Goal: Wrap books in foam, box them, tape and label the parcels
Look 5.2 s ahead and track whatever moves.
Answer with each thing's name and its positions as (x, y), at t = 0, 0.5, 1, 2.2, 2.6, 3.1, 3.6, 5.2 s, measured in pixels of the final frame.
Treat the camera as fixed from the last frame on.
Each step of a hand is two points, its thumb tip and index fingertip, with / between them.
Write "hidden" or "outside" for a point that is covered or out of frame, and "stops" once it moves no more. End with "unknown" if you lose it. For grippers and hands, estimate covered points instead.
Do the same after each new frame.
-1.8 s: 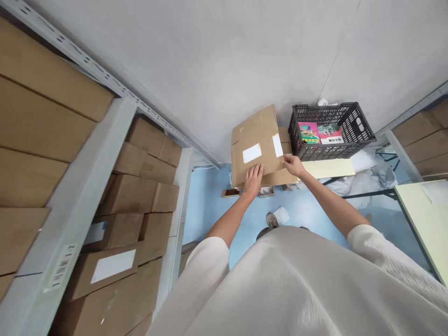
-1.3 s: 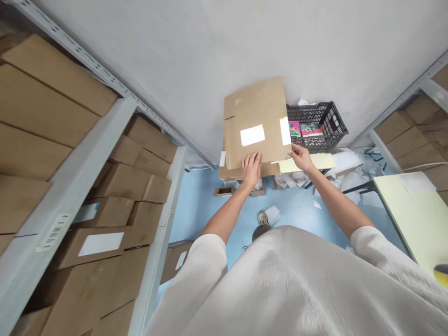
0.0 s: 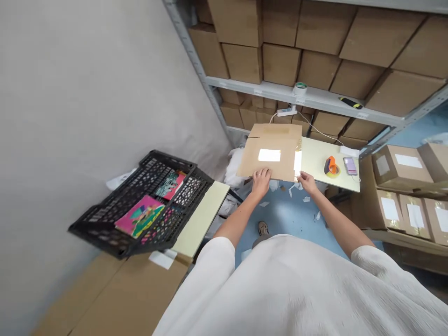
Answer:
brown cardboard box with white label: (271, 152) (281, 147) (286, 151) (285, 153) (283, 154) (283, 154) (281, 153) (296, 127)
left hand: (267, 181)/(273, 170) (272, 169)/(278, 163) (274, 165)/(276, 160) (275, 163)/(274, 162) (280, 165)/(279, 165) (280, 166)/(280, 167) (269, 160)/(270, 162) (271, 113)/(272, 118)
right hand: (297, 176)/(296, 176) (297, 171)/(297, 173) (304, 169)/(303, 168) (295, 147)/(295, 144) (294, 144)/(294, 140) (295, 146)/(296, 140) (296, 147)/(301, 142) (332, 125)/(329, 128)

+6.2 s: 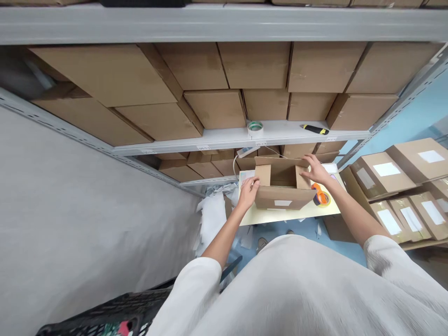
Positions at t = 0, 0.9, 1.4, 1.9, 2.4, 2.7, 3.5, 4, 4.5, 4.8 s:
brown cardboard box with white label: (283, 184) (283, 186) (292, 183) (290, 185) (286, 182) (285, 182) (284, 182) (292, 194) (293, 197) (294, 197)
orange and blue tape dispenser: (320, 196) (320, 196) (320, 196) (320, 196) (320, 196) (317, 194) (322, 189) (322, 172) (306, 180) (305, 180)
left hand: (258, 180)/(260, 179) (261, 175)/(257, 172) (270, 172)/(265, 170) (285, 182)/(284, 173) (292, 184)/(289, 174) (292, 184)/(289, 175) (290, 184)/(289, 175) (293, 195)/(292, 183) stops
right hand: (300, 172)/(300, 158) (300, 173)/(305, 163) (310, 167)/(312, 161) (304, 172)/(307, 163) (326, 184)/(325, 181) (322, 199)/(319, 198) (326, 194)/(325, 195) (334, 174)/(332, 176) (317, 179)/(314, 181) (315, 178)/(310, 179)

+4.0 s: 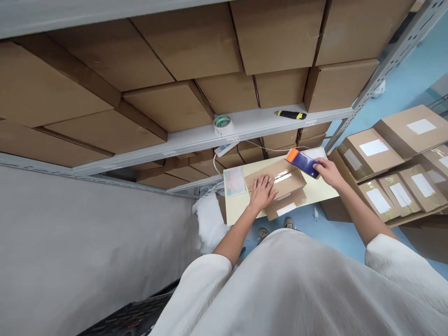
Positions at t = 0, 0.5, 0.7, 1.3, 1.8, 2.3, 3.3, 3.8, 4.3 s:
orange and blue tape dispenser: (302, 162) (286, 174) (286, 174) (291, 171) (299, 171) (297, 171) (277, 175) (273, 177) (266, 179)
left hand: (275, 190)/(274, 178) (277, 191)/(278, 178) (277, 190)/(276, 180) (276, 189)/(275, 179) (277, 173)/(275, 172) (288, 175)/(279, 171) (249, 187)/(239, 188) (243, 190)/(233, 188) (243, 190)/(235, 190)
right hand: (313, 165)/(311, 167) (296, 171)/(295, 174) (294, 170)/(290, 172) (298, 179)/(298, 170) (304, 179)/(305, 170) (303, 179)/(303, 170) (289, 179)/(288, 170) (287, 179)/(284, 172) (280, 181)/(280, 172)

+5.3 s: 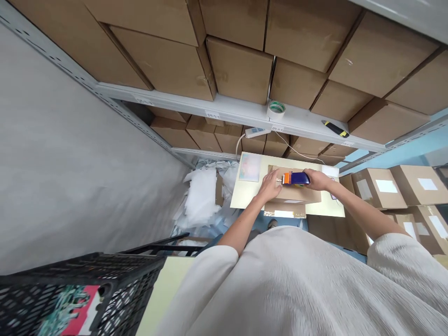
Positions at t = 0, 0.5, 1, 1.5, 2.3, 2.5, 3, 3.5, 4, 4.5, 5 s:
orange and blue tape dispenser: (296, 178) (309, 180) (342, 188) (332, 188) (324, 186) (320, 191) (324, 195) (321, 194) (324, 201) stops
left hand: (279, 186)/(279, 171) (282, 190)/(279, 174) (279, 190)/(277, 173) (279, 190)/(276, 173) (286, 192)/(281, 174) (285, 192)/(281, 174) (284, 191)/(280, 173) (284, 191)/(280, 174) (285, 184)/(279, 169) (285, 178)/(280, 168) (276, 176)/(279, 169)
right hand: (304, 185)/(302, 177) (320, 186)/(316, 179) (348, 195)/(346, 189) (340, 194)/(335, 186) (330, 191)/(326, 184) (324, 195)/(322, 188) (326, 194)/(328, 198) (319, 202)/(320, 198) (320, 184)/(321, 179) (303, 180)/(314, 172) (307, 181)/(314, 173)

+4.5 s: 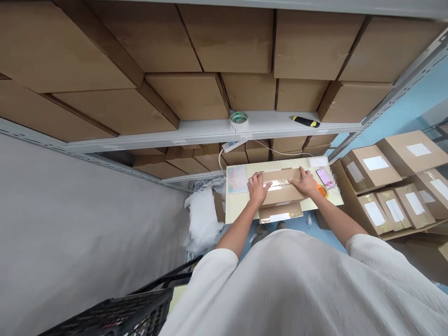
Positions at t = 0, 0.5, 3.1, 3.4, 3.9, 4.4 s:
brown cardboard box with white label: (280, 191) (279, 192) (281, 177) (283, 179) (280, 177) (280, 183)
left hand: (269, 181)/(263, 172) (260, 182)/(262, 174) unknown
right hand: (289, 179)/(299, 167) (294, 179)/(300, 168) (315, 175)/(307, 178) (303, 171)/(297, 170) (305, 178)/(303, 175) (300, 176)/(300, 164)

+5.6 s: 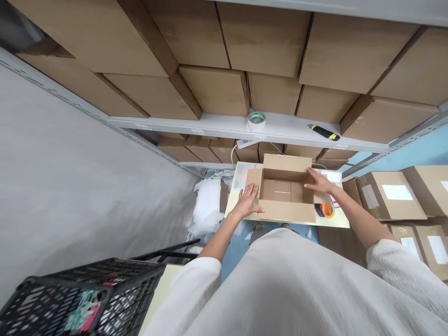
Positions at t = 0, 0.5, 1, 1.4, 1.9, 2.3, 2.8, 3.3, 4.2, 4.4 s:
foam-wrapped book: (241, 175) (241, 175) (243, 176) (245, 176) (231, 168) (263, 158) (286, 192) stops
left hand: (264, 210)/(260, 185) (238, 179)/(239, 174) (240, 184)/(235, 183) (242, 186)/(238, 181) (229, 177)/(228, 174) (249, 171)/(246, 167) (274, 176)/(276, 170) (249, 173)/(248, 165) (267, 209)/(269, 186) (268, 201)/(262, 179)
right hand: (304, 185)/(305, 168) (303, 183)/(305, 170) (299, 185)/(300, 176) (300, 186)/(301, 177) (300, 183)/(298, 176) (307, 183)/(304, 176) (314, 180)/(308, 176) (324, 175)/(321, 173) (317, 166)/(311, 170) (317, 170)/(313, 177)

